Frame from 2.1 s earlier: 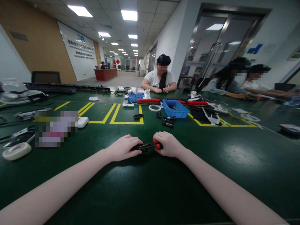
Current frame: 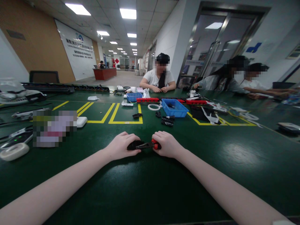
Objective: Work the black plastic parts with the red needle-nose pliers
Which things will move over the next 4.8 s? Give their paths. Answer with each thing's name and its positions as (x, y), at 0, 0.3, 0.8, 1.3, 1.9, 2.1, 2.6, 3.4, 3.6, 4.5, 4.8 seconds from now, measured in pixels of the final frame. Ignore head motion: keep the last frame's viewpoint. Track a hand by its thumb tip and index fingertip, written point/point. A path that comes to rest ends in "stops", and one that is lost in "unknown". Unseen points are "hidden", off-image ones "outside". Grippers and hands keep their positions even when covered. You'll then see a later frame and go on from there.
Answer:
red needle-nose pliers: (155, 144) (155, 145) (155, 144) (155, 138) (155, 135) (155, 135) (156, 136) (157, 137) (159, 135) (155, 143) (155, 143)
black plastic part: (137, 145) (137, 145) (136, 145) (137, 143) (138, 143) (138, 141) (135, 138) (137, 140) (137, 141) stops
left hand: (139, 150)/(139, 142) (139, 149)/(139, 141) (140, 148)/(138, 143) (139, 146)/(139, 140) (138, 145)/(137, 143) (138, 143)/(137, 141) (136, 139)/(136, 138) (137, 143)/(137, 142) (137, 144)/(137, 143) (137, 148)/(136, 146) (137, 148)/(137, 145)
right hand: (154, 147)/(154, 144) (154, 147)/(154, 144) (154, 146)/(154, 143) (153, 142)/(154, 138) (157, 133)/(160, 136) (160, 136)/(158, 135) (161, 144)/(160, 132) (161, 143)/(162, 134) (162, 141)/(163, 131) (161, 150)/(159, 136) (161, 151)/(160, 137)

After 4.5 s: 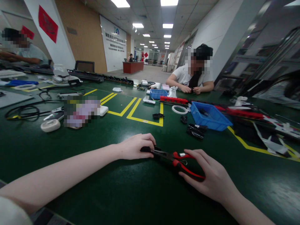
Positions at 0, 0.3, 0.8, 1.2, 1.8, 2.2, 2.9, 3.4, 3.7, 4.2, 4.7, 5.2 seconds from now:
red needle-nose pliers: (177, 159) (176, 160) (176, 160) (176, 159) (177, 159) (177, 158) (182, 154) (181, 151) stops
black plastic part: (151, 150) (151, 150) (150, 150) (150, 149) (150, 150) (150, 150) (151, 149) (153, 153) (158, 161) (156, 163) (159, 165) (159, 161)
left hand: (152, 156)/(151, 153) (152, 157)/(152, 153) (151, 157)/(153, 152) (152, 156)/(156, 150) (152, 156)/(157, 152) (152, 156)/(159, 148) (152, 155)/(155, 150) (151, 159)/(152, 155) (157, 169)/(165, 158) (165, 177)/(172, 155) (162, 177)/(166, 166) (163, 166)/(166, 164)
right hand: (182, 170)/(183, 150) (182, 171)/(184, 152) (181, 171)/(184, 152) (182, 170)/(185, 151) (184, 169)/(185, 152) (183, 169)/(185, 151) (188, 165)/(190, 148) (185, 163)/(188, 146) (184, 163)/(180, 149) (174, 176)/(161, 165) (176, 172)/(167, 168) (176, 172)/(168, 163)

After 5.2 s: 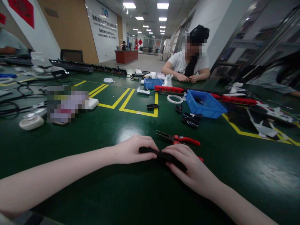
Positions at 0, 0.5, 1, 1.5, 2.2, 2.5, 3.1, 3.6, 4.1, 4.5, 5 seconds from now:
black plastic part: (152, 152) (156, 145) (151, 126) (148, 142) (147, 146) (148, 148) (145, 150) (145, 151) (147, 152) (146, 152) (146, 147)
left hand: (156, 157)/(160, 154) (153, 140)/(153, 143) (146, 129)/(147, 127) (147, 147)/(150, 144) (148, 152)/(154, 145) (148, 156)/(156, 145) (149, 160)/(154, 154) (149, 160)/(153, 155) (148, 160)/(155, 150) (149, 159)/(154, 155) (148, 153)/(153, 149)
right hand: (170, 162)/(162, 154) (170, 160)/(161, 152) (149, 147)/(146, 147) (161, 147)/(154, 149) (157, 152)/(150, 148) (161, 149)/(154, 144) (158, 151)/(151, 148) (160, 152)/(153, 148) (161, 154)/(153, 150) (158, 156)/(152, 154) (159, 153)/(151, 150)

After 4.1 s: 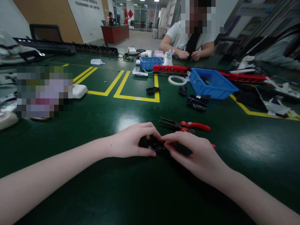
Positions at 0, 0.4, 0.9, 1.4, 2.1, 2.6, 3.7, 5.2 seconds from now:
red needle-nose pliers: (184, 127) (184, 127) (184, 127) (184, 127) (184, 127) (184, 127) (185, 128) (203, 120)
black plastic part: (153, 144) (152, 145) (151, 139) (153, 135) (153, 136) (161, 139) (153, 123) (170, 119)
left hand: (156, 154)/(163, 142) (156, 153)/(161, 147) (154, 145)/(160, 140) (155, 140)/(159, 138) (156, 139)/(158, 138) (154, 139)/(157, 140) (149, 122)/(147, 124) (169, 121)/(167, 122)
right hand: (170, 146)/(161, 142) (168, 149)/(160, 147) (168, 146)/(158, 142) (169, 150)/(152, 136) (170, 151)/(152, 138) (172, 146)/(172, 147) (191, 142)/(190, 118) (212, 127)/(209, 115)

